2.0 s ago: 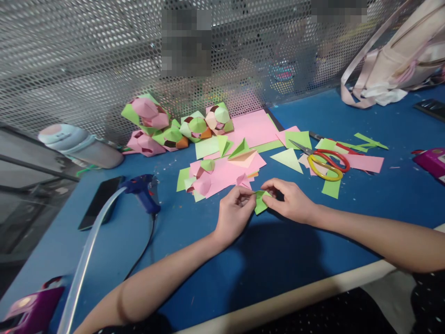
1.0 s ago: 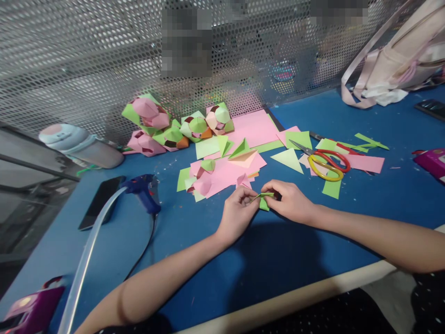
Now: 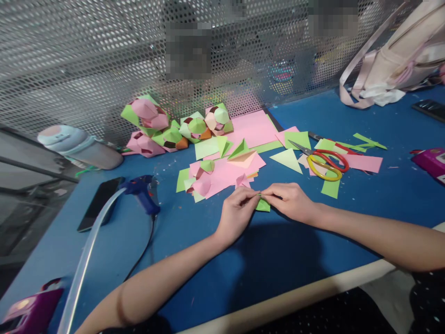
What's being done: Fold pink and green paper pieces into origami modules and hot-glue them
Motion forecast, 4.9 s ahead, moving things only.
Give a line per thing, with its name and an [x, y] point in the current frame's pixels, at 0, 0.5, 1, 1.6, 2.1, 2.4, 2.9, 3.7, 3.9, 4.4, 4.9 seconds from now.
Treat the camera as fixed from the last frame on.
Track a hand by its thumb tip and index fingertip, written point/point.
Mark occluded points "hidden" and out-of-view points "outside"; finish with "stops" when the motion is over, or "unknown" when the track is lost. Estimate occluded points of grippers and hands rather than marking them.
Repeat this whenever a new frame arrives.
green folded paper module: [263, 205] [262, 201] [260, 198] [258, 200] [262, 191] [264, 185] [263, 187] [259, 184] [255, 185] [253, 187] [255, 189]
pink folded paper module: [242, 181] [242, 181] [242, 181] [242, 181] [242, 181] [244, 182] [244, 189] [258, 196] [257, 195] [255, 197] [258, 199]
left hand: [259, 197]/[263, 197] [257, 195]/[259, 196] [261, 199]/[255, 197] [258, 197]/[255, 196] [253, 198]/[250, 187] [238, 175]/[239, 172] [240, 189]/[241, 189] [255, 189]/[251, 192] [254, 189]/[247, 185] [254, 190]/[256, 189] [256, 193]/[258, 192]
right hand: [265, 196]/[260, 198] [266, 193]/[263, 193] [267, 194]/[270, 201] [266, 196]/[271, 202] [271, 186]/[272, 190] [271, 180]/[274, 185] [272, 183]/[273, 187] [266, 186]/[264, 186] [266, 189]/[261, 189] [263, 191]/[268, 195] [267, 191]/[270, 194]

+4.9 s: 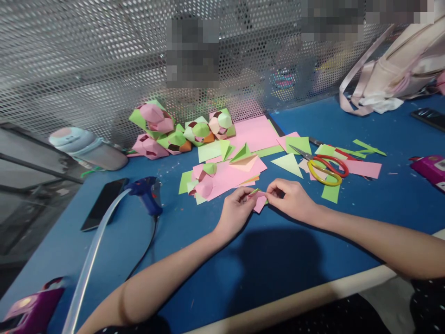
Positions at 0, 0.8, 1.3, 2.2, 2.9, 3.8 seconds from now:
green folded paper module: [256, 192] [257, 194] [256, 194] [257, 209] [261, 192] [253, 192]
right hand: [268, 194]/[270, 198] [265, 196]/[266, 202] [264, 196]/[262, 201] [264, 194]/[263, 198] [264, 194]/[266, 199] [261, 201]/[261, 198]

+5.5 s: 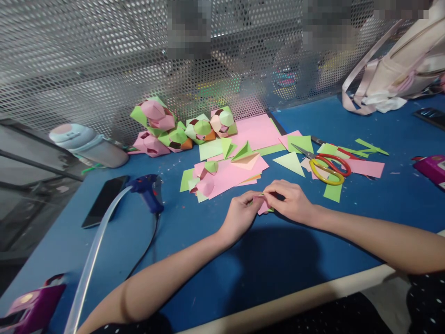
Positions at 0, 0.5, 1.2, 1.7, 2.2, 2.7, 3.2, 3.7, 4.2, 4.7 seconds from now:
green folded paper module: [270, 211] [267, 208] hidden hidden [259, 191] [262, 196] [265, 201] [268, 206] [270, 212] [270, 212]
pink folded paper module: [263, 207] [262, 205] [262, 205] [263, 202] [264, 199] [259, 196] [258, 199] [261, 203] [264, 207] [263, 208]
left hand: [263, 198]/[270, 197] [263, 197]/[268, 193] [262, 195]/[267, 194] [261, 193]/[265, 190] [261, 195]/[264, 192] [258, 194]/[258, 190] [259, 199]/[257, 195] [261, 195]/[261, 196] [265, 198]/[265, 201] [264, 197]/[268, 194]
right hand: [269, 194]/[266, 200] [265, 196]/[266, 198] [266, 194]/[262, 195] [267, 192]/[263, 190] [269, 189]/[266, 193] [265, 195]/[269, 196] [262, 199]/[271, 205] [265, 194]/[268, 200] [269, 193]/[268, 199] [266, 197]/[271, 203]

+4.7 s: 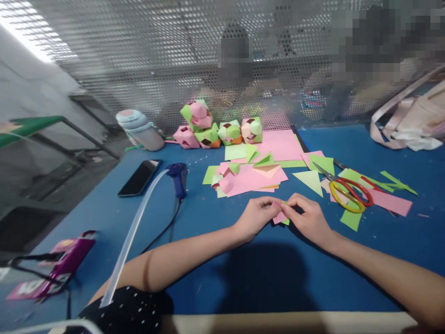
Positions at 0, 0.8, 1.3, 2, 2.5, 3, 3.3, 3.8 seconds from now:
green folded paper module: [286, 222] [278, 222] [262, 294] [175, 254] [212, 209] [216, 211] stops
pink folded paper module: [280, 216] [272, 215] [259, 278] [165, 249] [205, 206] [210, 210] stops
blue hot glue gun: [178, 177] [178, 177] [179, 178] [214, 173] [238, 203] [236, 209] stops
left hand: [283, 206]/[286, 205] [270, 213]/[275, 212] [250, 278]/[260, 276] [166, 245]/[167, 247] [204, 208]/[204, 205] [208, 210]/[210, 207] stops
right hand: [285, 206]/[288, 213] [276, 201]/[279, 208] [173, 189]/[186, 178] [200, 180]/[199, 186] [232, 216]/[238, 215] [231, 221]/[236, 219] [232, 221]/[237, 220] [235, 220]/[241, 219]

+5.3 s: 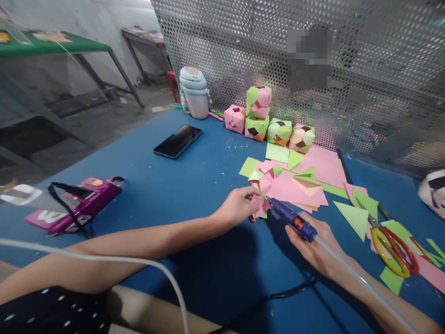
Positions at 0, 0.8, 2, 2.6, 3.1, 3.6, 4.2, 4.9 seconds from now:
green folded paper module: [264, 213] [264, 213] [265, 213] [264, 212] [263, 203] [244, 162] [272, 252] [304, 289]
pink folded paper module: [259, 207] [259, 208] [260, 207] [260, 206] [257, 196] [242, 172] [264, 242] [296, 274]
blue hot glue gun: [293, 221] [289, 222] [290, 221] [289, 222] [301, 220] [285, 215] [288, 222] [289, 222]
left hand: [257, 208]/[263, 202] [257, 207]/[262, 201] [258, 207]/[263, 201] [260, 206]/[262, 200] [259, 197]/[257, 192] [249, 174]/[245, 168] [265, 238]/[264, 231] [301, 267]/[296, 266]
right hand: [289, 229]/[297, 234] [286, 230]/[293, 235] [287, 230]/[294, 236] [287, 230]/[295, 235] [291, 226]/[294, 228] [283, 221]/[283, 221] [291, 239]/[288, 224] [302, 265]/[299, 268]

